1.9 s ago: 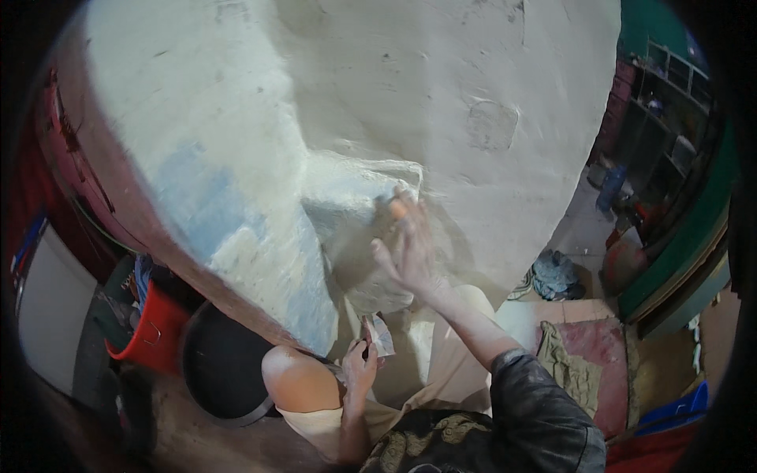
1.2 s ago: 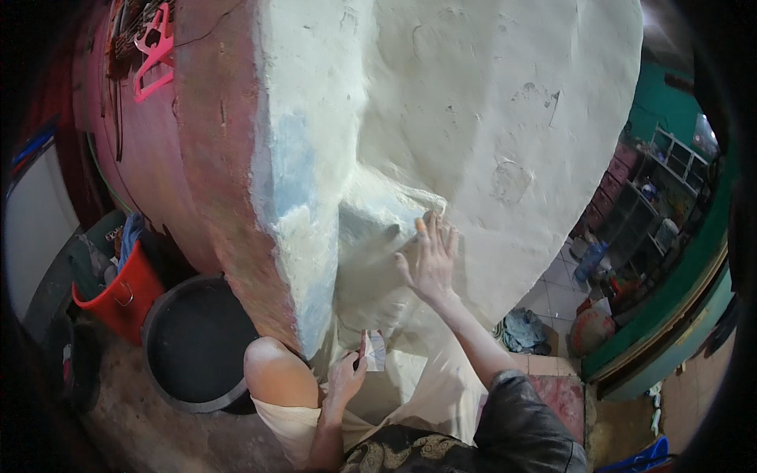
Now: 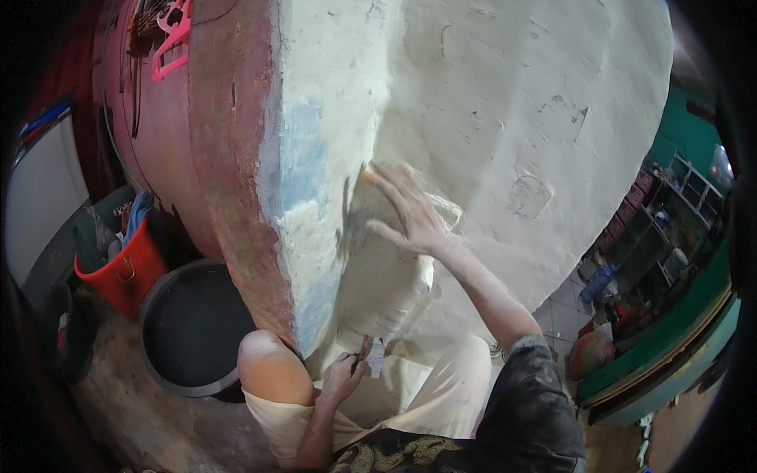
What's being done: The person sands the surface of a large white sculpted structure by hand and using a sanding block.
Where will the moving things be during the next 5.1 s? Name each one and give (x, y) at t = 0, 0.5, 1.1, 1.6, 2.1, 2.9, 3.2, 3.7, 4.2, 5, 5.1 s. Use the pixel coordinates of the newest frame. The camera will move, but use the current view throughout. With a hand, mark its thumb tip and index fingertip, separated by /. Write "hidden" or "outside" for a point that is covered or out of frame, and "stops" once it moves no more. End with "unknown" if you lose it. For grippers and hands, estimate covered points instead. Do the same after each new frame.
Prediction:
folded red-brown sandpaper piece: (373, 356) (373, 359) (377, 362) (383, 365) (389, 369) (386, 365) (380, 353) (376, 342) (395, 344) (451, 210) (432, 194)
left hand: (363, 365)/(357, 364) (363, 367)/(358, 364) (368, 370)/(362, 368) (373, 371)/(367, 371) (378, 376)/(373, 375) (374, 371)/(368, 372) (368, 360)/(365, 361) (379, 363)/(379, 359) (396, 376)/(396, 368) stops
right hand: (367, 225)/(372, 168) (368, 230)/(365, 186) (431, 229)/(429, 195) (435, 238)/(426, 208) (435, 253)/(434, 213) (439, 268)/(435, 231) (395, 312)/(383, 273) (378, 377)/(379, 342) (392, 366)/(383, 341) (452, 237)/(443, 214) (438, 226)/(428, 203)

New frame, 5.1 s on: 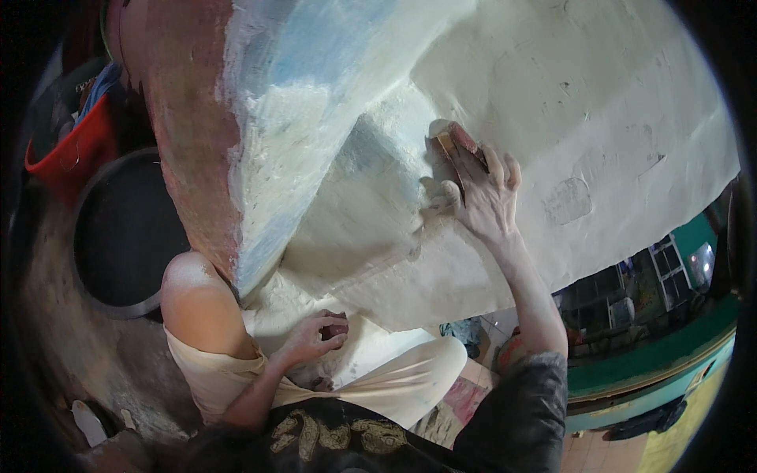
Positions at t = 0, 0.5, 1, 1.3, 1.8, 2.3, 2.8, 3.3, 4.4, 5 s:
folded red-brown sandpaper piece: (459, 144) (465, 147) (462, 159) (479, 192) (474, 189) (471, 181) (476, 189) (476, 191) (486, 217) (482, 206)
left hand: (344, 339)/(344, 324) (341, 339)/(341, 325) (339, 336)/(337, 321) (335, 331)/(334, 319) (334, 331)/(333, 318) (333, 330)/(332, 318) stops
right hand: (451, 184)/(450, 153) (454, 185)/(451, 154) (459, 190)/(454, 178) (470, 209)/(465, 196) (462, 205)/(462, 187) (459, 202)/(458, 182) (466, 208)/(466, 185) (471, 208)/(460, 183) (473, 224)/(476, 218) (473, 215)/(469, 205)

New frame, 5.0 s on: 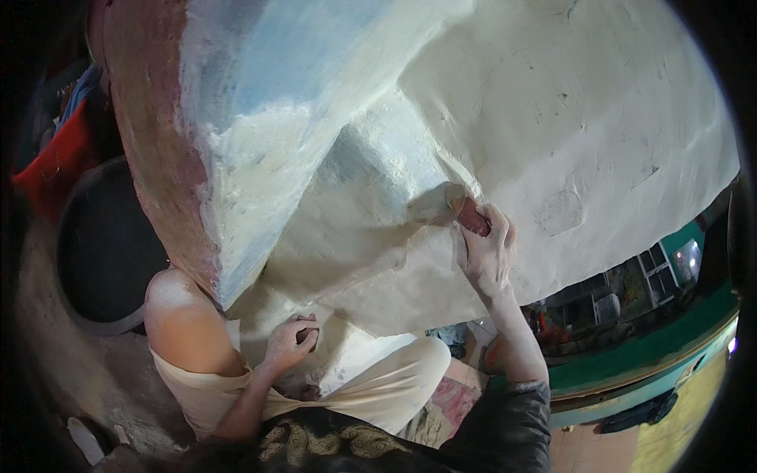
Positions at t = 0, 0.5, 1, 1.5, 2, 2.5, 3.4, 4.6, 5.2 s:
folded red-brown sandpaper piece: (472, 216) (465, 200) (470, 204) (467, 188) (466, 184) (509, 207) (468, 195) (452, 153) (456, 172)
right hand: (463, 226)/(459, 215) (459, 220)/(457, 210) (472, 217)/(469, 203) (465, 202)/(461, 189) (469, 191)/(467, 177) (498, 212)/(501, 204) (467, 196)/(473, 183) (450, 161)/(462, 143) (455, 176)/(466, 159)

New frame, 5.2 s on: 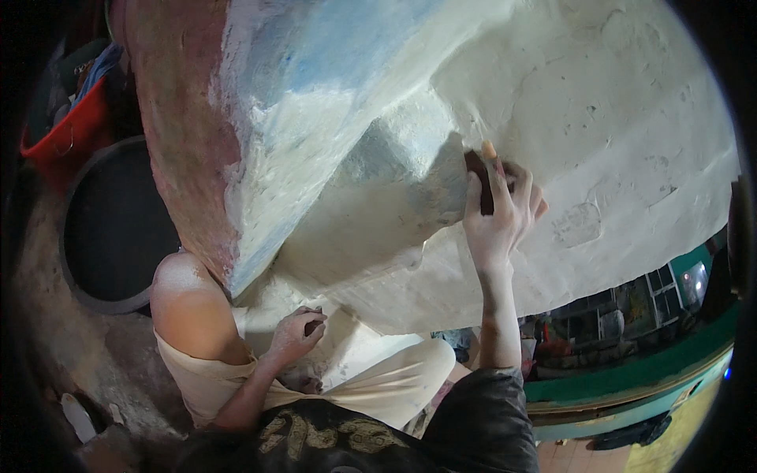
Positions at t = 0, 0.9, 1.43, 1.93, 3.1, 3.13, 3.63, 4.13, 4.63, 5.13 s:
folded red-brown sandpaper piece: (480, 177) (473, 153) (515, 306) (337, 303) (381, 313) (387, 313) (473, 222) (482, 211) (496, 189) (518, 197)
curled red and grey sandpaper piece: (312, 325) (315, 327) (316, 329) (319, 290) (370, 275) (362, 277) (326, 297) (320, 301) stops
left hand: (323, 328)/(323, 320) (323, 331)/(323, 323) (326, 332)/(322, 330) (329, 299)/(319, 277) (381, 276)/(380, 268) (372, 279)/(370, 271) (335, 300)/(332, 292) (326, 305)/(323, 298) (325, 303)/(323, 291) (322, 301)/(319, 292)
right hand: (479, 181)/(491, 165) (471, 161)/(483, 143) (499, 298)/(529, 293) (335, 298)/(343, 289) (369, 310)/(392, 295) (374, 311)/(398, 296) (456, 220)/(479, 215) (464, 215)/(474, 202) (475, 193)/(491, 177) (500, 194)/(519, 180)

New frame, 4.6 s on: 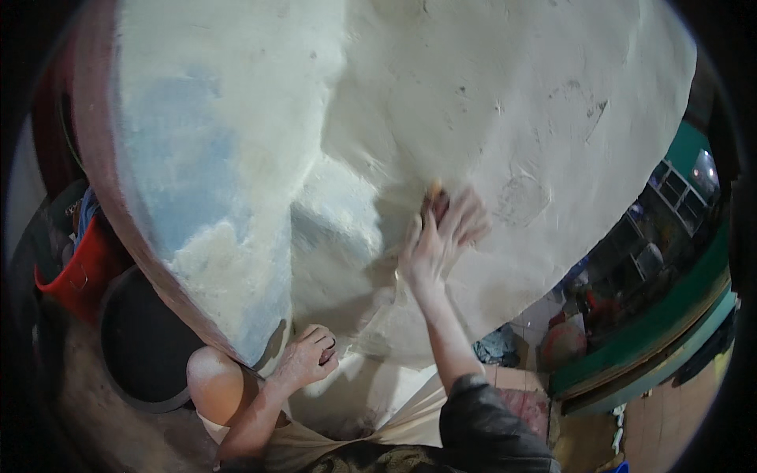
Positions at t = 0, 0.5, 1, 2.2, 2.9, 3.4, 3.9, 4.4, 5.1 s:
folded red-brown sandpaper piece: (436, 206) (460, 202) (451, 209) (415, 209) (470, 231) (470, 220) (434, 207) (445, 215) (434, 228)
left hand: (334, 357)/(330, 348) (332, 356)/(327, 350) (331, 356)/(324, 349) (329, 360)/(322, 353) (332, 359)/(324, 353) (332, 363)/(327, 357) stops
right hand: (417, 218)/(429, 197) (442, 208)/(456, 186) (430, 216)/(446, 192) (424, 231)/(406, 210) (462, 246)/(460, 235) (464, 239)/(460, 228) (436, 230)/(426, 216) (441, 233)/(438, 227) (429, 254)/(427, 242)

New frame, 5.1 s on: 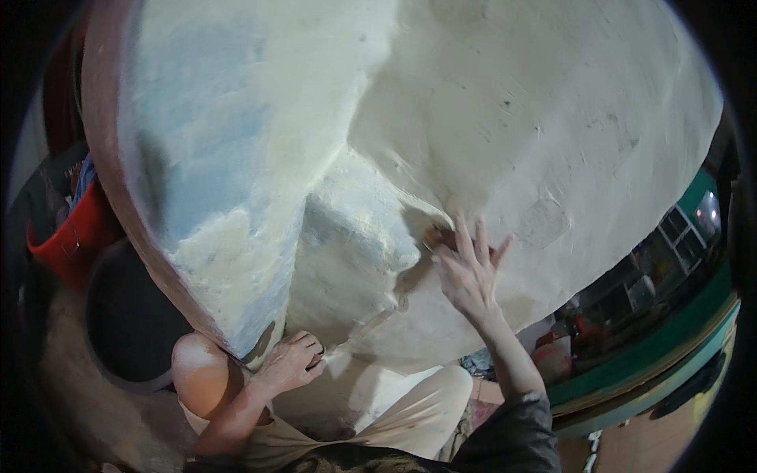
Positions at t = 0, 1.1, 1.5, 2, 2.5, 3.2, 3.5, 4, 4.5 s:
folded red-brown sandpaper piece: (445, 238) (433, 214) (402, 92) (436, 119) (423, 316) (388, 351) (381, 347) stops
curled red and grey sandpaper piece: (315, 359) (312, 357) (315, 356) (322, 361) (316, 277) (416, 147) (421, 153) (433, 168) (455, 68)
left hand: (322, 364)/(313, 359) (318, 362)/(308, 359) (322, 363)/(314, 357) (328, 364)/(321, 359) (323, 295)/(314, 274) (434, 201)/(418, 149) (429, 171)/(411, 123) (447, 188)/(420, 133) (467, 93)/(449, 39)
right hand: (437, 264)/(436, 252) (423, 237)/(422, 220) (400, 123)/(391, 91) (409, 151)/(424, 118) (404, 327)/(416, 303) (387, 349)/(389, 333) (379, 347)/(381, 331) (374, 345)/(376, 331) (373, 346)/(374, 333)

